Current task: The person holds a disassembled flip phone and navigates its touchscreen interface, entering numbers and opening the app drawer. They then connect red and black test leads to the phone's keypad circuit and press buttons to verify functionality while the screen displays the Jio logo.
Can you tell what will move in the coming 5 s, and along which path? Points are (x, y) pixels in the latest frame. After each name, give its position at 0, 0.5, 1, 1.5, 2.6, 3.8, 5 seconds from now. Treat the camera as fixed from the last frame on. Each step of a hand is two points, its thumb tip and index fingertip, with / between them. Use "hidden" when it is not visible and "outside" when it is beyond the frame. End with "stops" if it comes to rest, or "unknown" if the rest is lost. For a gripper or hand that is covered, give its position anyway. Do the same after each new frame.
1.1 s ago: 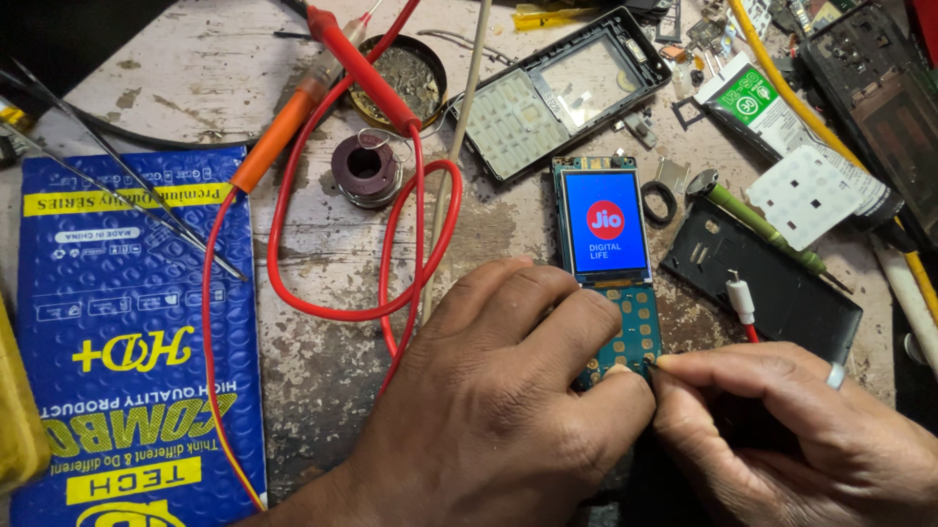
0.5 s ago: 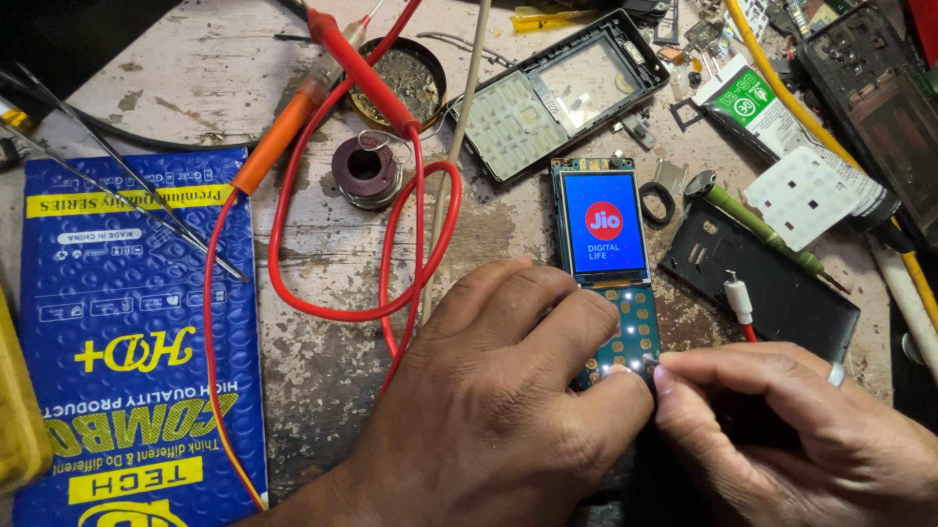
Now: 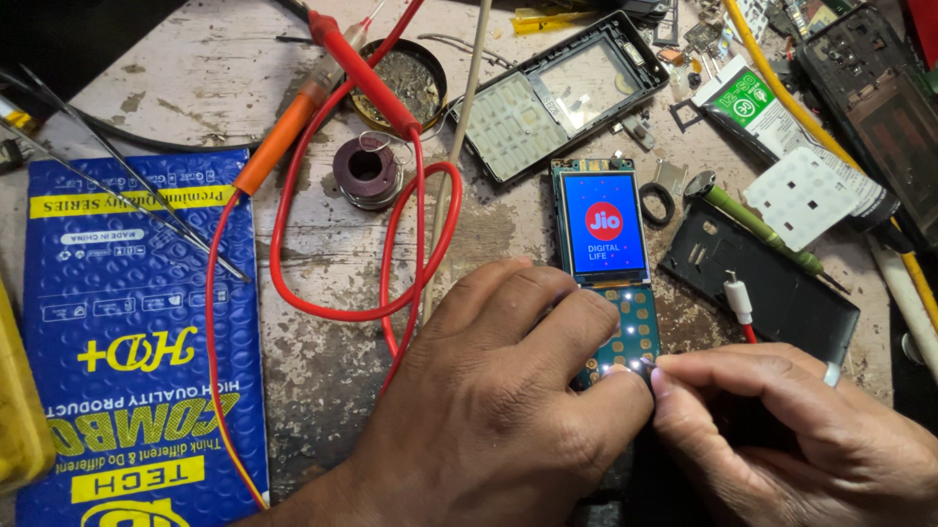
tiny metal piece: (648, 365) (647, 365) (648, 365) (648, 364) (700, 341) (641, 351) (683, 313)
left hand: (618, 418)/(605, 399) (615, 418)/(606, 398) (616, 417)/(605, 401) (614, 418)/(602, 402) (604, 408)/(638, 357) (600, 396)/(592, 388) (606, 408)/(597, 347)
right hand: (668, 396)/(674, 371) (668, 400)/(670, 373) (667, 396)/(669, 371) (667, 397)/(671, 367) (708, 359)/(725, 346) (652, 383)/(658, 357) (689, 337)/(703, 314)

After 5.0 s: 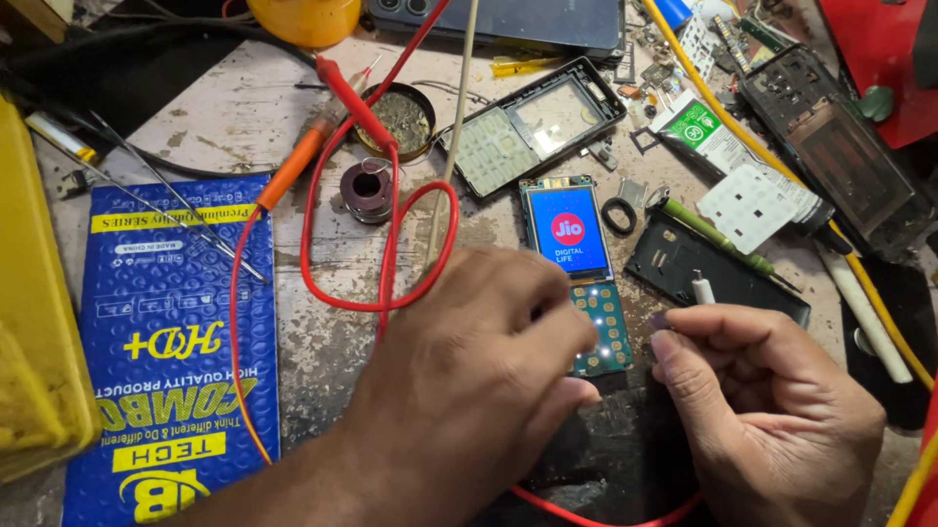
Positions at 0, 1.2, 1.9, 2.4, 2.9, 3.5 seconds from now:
phone circuit board with screen: (576, 278) (599, 243) (577, 224) (579, 257) (630, 251) (559, 273)
flat black phone battery: hidden hidden hidden (582, 285) (617, 314) (709, 251)
left hand: (584, 401)/(574, 344) (604, 315)/(605, 234) (628, 291)/(631, 255) (548, 217)/(617, 344) (605, 257)/(618, 333) (641, 316)/(563, 236)
right hand: (666, 341)/(678, 319) (672, 374)/(687, 301) (680, 298)/(682, 262) (672, 258)/(643, 239) (701, 301)/(689, 276) (786, 247)/(788, 235)

